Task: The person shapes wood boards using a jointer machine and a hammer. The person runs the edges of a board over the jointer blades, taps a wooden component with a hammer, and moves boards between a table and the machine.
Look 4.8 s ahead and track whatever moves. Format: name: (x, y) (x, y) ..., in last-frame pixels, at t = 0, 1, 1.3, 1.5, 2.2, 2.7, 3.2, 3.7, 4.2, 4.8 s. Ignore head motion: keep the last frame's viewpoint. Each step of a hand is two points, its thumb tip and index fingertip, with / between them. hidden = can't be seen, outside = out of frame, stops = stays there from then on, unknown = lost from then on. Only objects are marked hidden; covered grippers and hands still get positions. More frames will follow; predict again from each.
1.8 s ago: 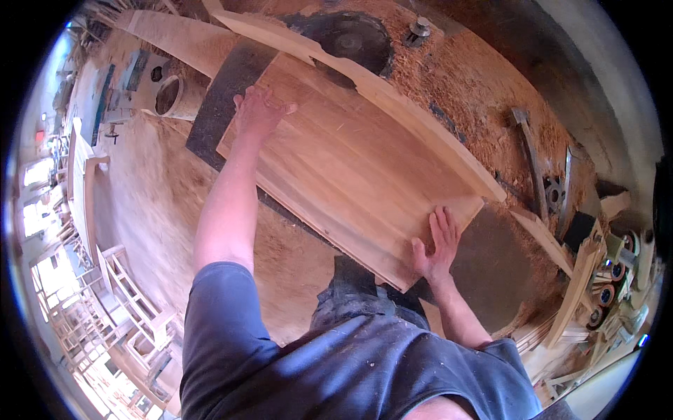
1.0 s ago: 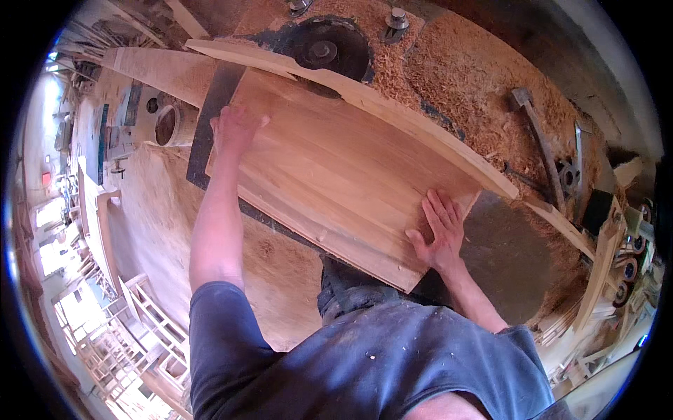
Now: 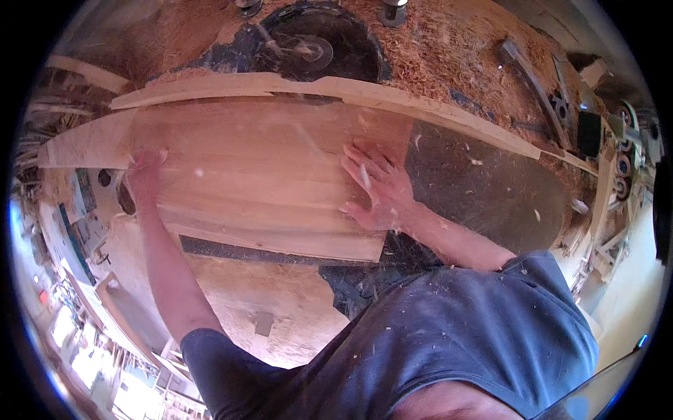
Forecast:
wide wooden panel: (268, 173) (190, 156) (238, 194) (295, 207) (440, 198) (447, 215) (456, 233) stops
short grooved wooden rail: hidden hidden hidden hidden (583, 254) (581, 248) (578, 262) (577, 288) (554, 262) (496, 271)
left hand: (162, 151)/(156, 149) (115, 147)/(106, 145) (147, 178)/(134, 169) (189, 201)/(174, 199) (386, 203)/(349, 194) (416, 262)/(386, 263) (455, 271)/(452, 264) (455, 277)/(429, 275) (443, 277)/(423, 272) (445, 279)/(425, 276)
right hand: (351, 205)/(350, 159) (238, 192)/(231, 148) (300, 231)/(293, 195) (388, 241)/(387, 213) (530, 268)/(538, 257) (564, 246)/(563, 244) (562, 260)/(560, 251) (567, 298)/(559, 288) (553, 268)/(551, 260) (517, 213)/(511, 200)

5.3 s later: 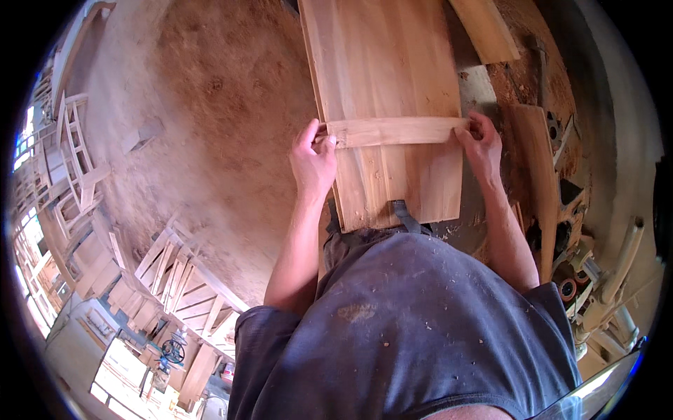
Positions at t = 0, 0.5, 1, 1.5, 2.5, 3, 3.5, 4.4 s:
short grooved wooden rail: (395, 131) (386, 123) (419, 100) (440, 93) (392, 103) (382, 116) (383, 110) (394, 109)
left hand: (331, 137)/(316, 122) (335, 140)/(311, 126) (318, 145)/(295, 128) (315, 146)/(279, 133) (333, 143)/(297, 131) (338, 142)/(297, 131) (331, 151)/(308, 127) (337, 156)/(308, 121)
right hand: (458, 129)/(470, 115) (461, 138)/(479, 121) (451, 140)/(479, 120) (449, 136)/(478, 114) (462, 138)/(480, 117) (468, 137)/(483, 117) (476, 143)/(488, 121) (469, 146)/(479, 112)

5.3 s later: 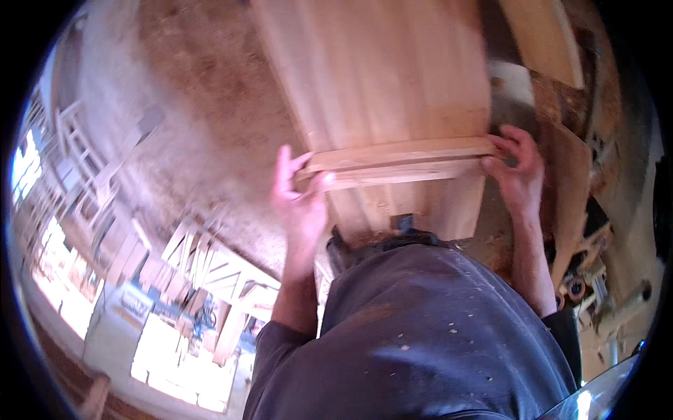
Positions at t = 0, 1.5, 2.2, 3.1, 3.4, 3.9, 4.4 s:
wide wooden panel: (384, 100) (384, 100) (387, 112) (268, 214) (257, 260) (263, 280) (265, 296)
short grooved wooden rail: (397, 163) (403, 157) (383, 125) hidden hidden hidden hidden
left hand: (327, 175)/(284, 149) (334, 168)/(288, 138) (354, 175)/(354, 165) (289, 279)/(299, 266) (294, 276)/(301, 267) (322, 302)/(323, 300) (352, 280)/(357, 284)
right hand: (487, 161)/(502, 128) (486, 150)/(497, 126) (436, 143)/(439, 117) (392, 163)/(385, 165) (286, 230)/(295, 223) (255, 267)/(258, 263) (251, 286)/(247, 280)

